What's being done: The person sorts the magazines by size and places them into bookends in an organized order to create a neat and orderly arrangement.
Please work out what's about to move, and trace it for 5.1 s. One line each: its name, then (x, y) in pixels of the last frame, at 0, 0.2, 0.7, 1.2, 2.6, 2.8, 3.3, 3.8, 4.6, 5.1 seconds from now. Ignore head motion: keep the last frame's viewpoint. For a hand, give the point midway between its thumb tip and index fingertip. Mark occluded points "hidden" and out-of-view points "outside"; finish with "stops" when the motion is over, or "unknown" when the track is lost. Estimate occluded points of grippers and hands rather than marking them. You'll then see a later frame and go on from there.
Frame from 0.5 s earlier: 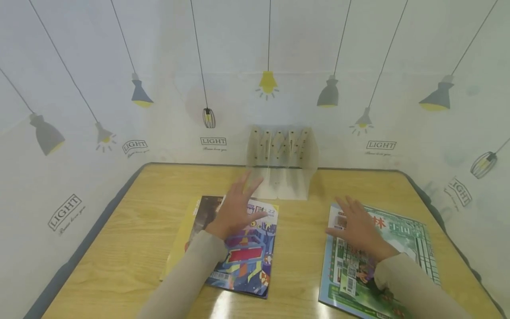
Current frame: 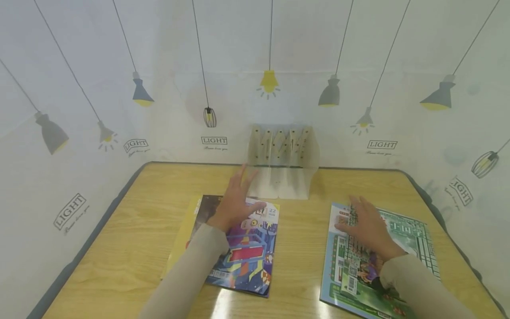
green magazine with two cartoon girls on the cover: (380, 262) (380, 262) (380, 262) (380, 262) (380, 262) (384, 265) (388, 265) (392, 267) hidden hidden
left hand: (261, 186) (259, 182) (255, 177) (255, 174) (253, 165) (253, 163) (254, 159) stops
right hand: (339, 207) (344, 206) (358, 208) (376, 213) (407, 226) (409, 227) (416, 227) (419, 218) (416, 201) (410, 196)

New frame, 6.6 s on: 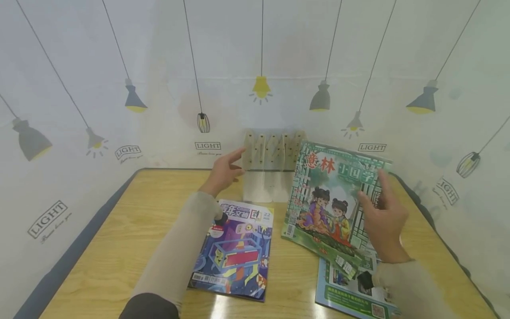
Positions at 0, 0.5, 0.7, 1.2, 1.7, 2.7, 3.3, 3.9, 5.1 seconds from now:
green magazine with two cartoon girls on the cover: (335, 204) (326, 191) (328, 192) (329, 190) (322, 182) (312, 180) (309, 182) (305, 179) (296, 171)
left hand: (246, 160) (246, 160) (245, 164) (241, 175) stops
right hand: (365, 181) (355, 176) (355, 176) (355, 175) (345, 169) (327, 183) (327, 201) (322, 200) (306, 189)

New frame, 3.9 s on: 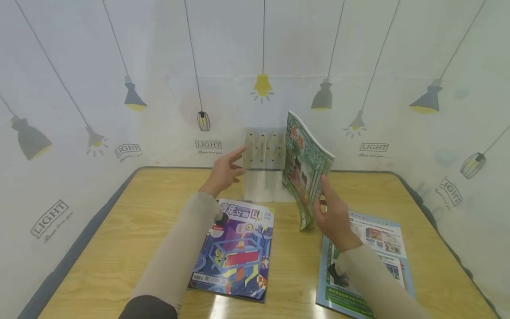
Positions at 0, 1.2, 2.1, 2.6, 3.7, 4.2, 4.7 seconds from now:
green magazine with two cartoon girls on the cover: (305, 167) (299, 160) stops
right hand: (318, 188) (305, 176) (299, 174) (300, 178) (325, 202) (340, 211) (355, 218)

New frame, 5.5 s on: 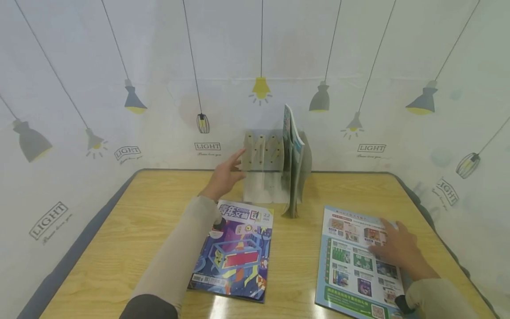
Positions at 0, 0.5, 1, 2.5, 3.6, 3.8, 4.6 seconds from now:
light blue magazine with picture ads on the cover: (362, 261) (361, 262) (361, 261) (355, 247) (344, 221) (344, 215) (336, 195)
right hand: (370, 229) (380, 230) (383, 228) (382, 204) (376, 189) (375, 187) (371, 173)

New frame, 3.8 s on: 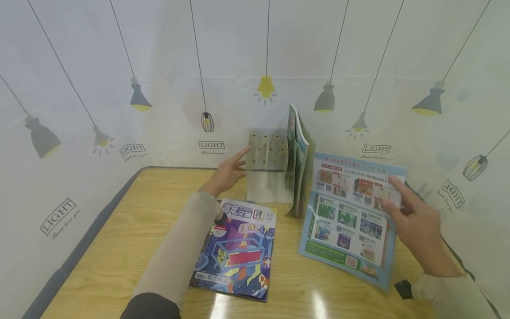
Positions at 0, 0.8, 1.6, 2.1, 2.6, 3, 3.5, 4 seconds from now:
light blue magazine with picture ads on the cover: (355, 216) (351, 196) (346, 186) (338, 182) (330, 176) (330, 176) (329, 176) (326, 176)
right hand: (380, 188) (377, 174) (371, 172) (361, 172) (350, 176) (347, 179) (346, 192) (340, 190)

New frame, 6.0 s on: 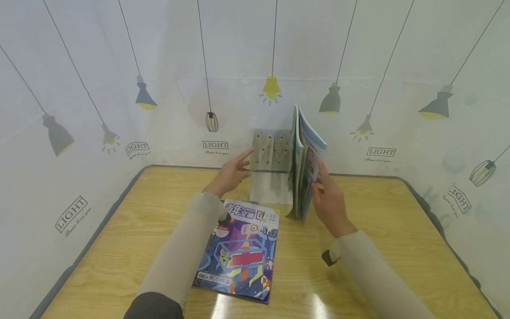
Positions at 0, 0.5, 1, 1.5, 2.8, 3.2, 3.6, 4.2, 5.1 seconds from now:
light blue magazine with picture ads on the cover: (312, 168) (308, 164) (302, 164) (298, 163) stops
left hand: (253, 161) (253, 161) (252, 161) (249, 163) (236, 194) (236, 201) (235, 206) (235, 207) (229, 203)

